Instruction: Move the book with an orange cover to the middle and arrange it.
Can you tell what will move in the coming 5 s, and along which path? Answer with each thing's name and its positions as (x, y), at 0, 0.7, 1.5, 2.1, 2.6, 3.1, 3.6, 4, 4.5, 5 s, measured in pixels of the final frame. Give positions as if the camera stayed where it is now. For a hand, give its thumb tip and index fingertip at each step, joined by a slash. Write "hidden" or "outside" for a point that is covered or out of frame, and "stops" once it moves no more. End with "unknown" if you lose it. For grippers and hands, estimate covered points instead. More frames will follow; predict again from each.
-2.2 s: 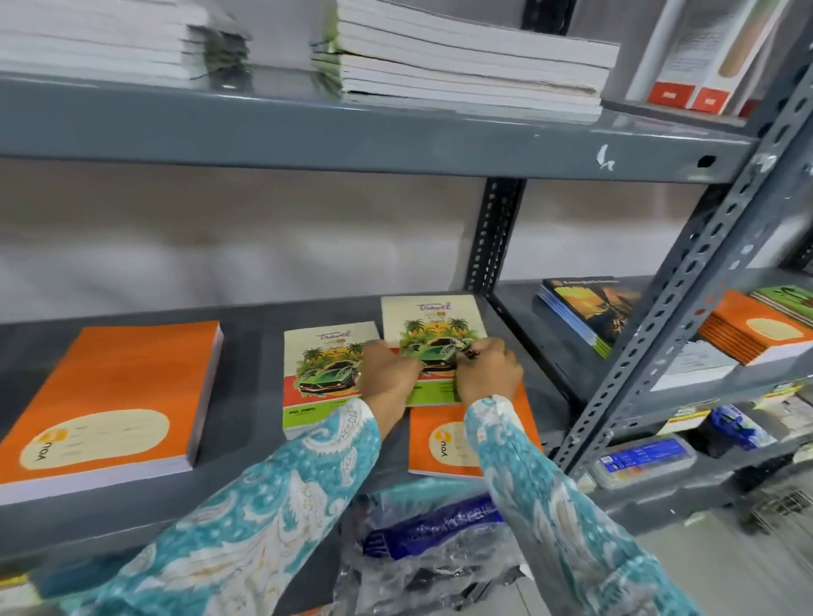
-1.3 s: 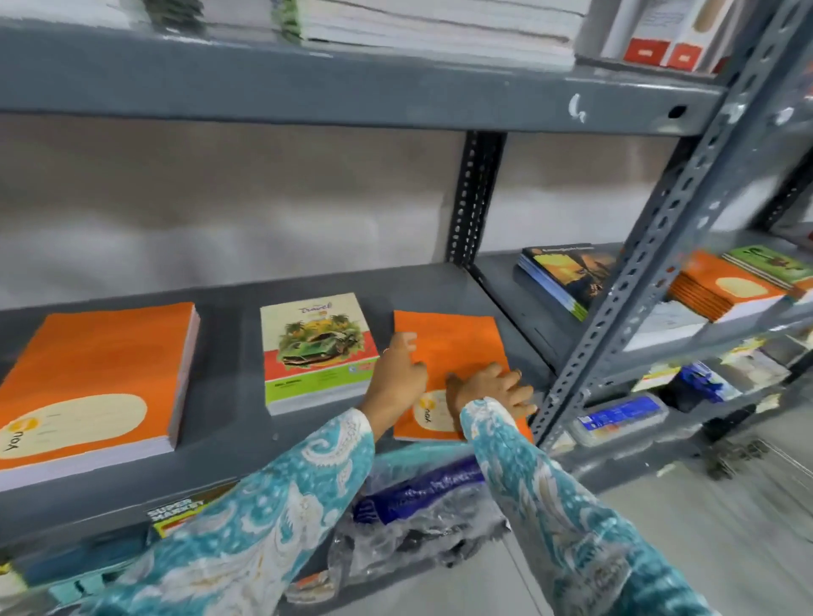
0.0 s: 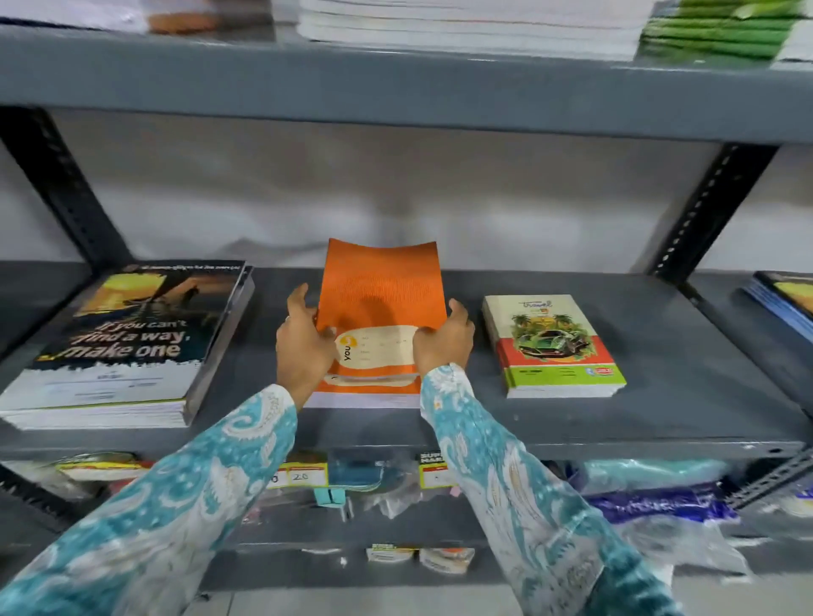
black-cover book with sunset picture: (133, 333) (133, 333) (176, 331) (204, 338) (203, 339) (175, 305) stops
orange-cover notebook: (380, 311) (363, 330) stops
left hand: (325, 324)/(299, 284) (347, 389)/(348, 376) (147, 358)/(160, 353) (75, 402)/(93, 383) (73, 401)/(88, 388) (265, 353)/(267, 325) (525, 351)/(510, 334) (513, 349)/(515, 354) (553, 371)/(525, 365) (548, 373)/(523, 365)
right hand: (434, 329)/(458, 302) (370, 382)/(375, 370) (208, 377)/(208, 363) (166, 411)/(154, 396) (164, 414)/(150, 401) (324, 368)/(315, 344) (579, 366)/(596, 348) (571, 376)/(590, 353) (580, 382)/(578, 364) (583, 381)/(574, 366)

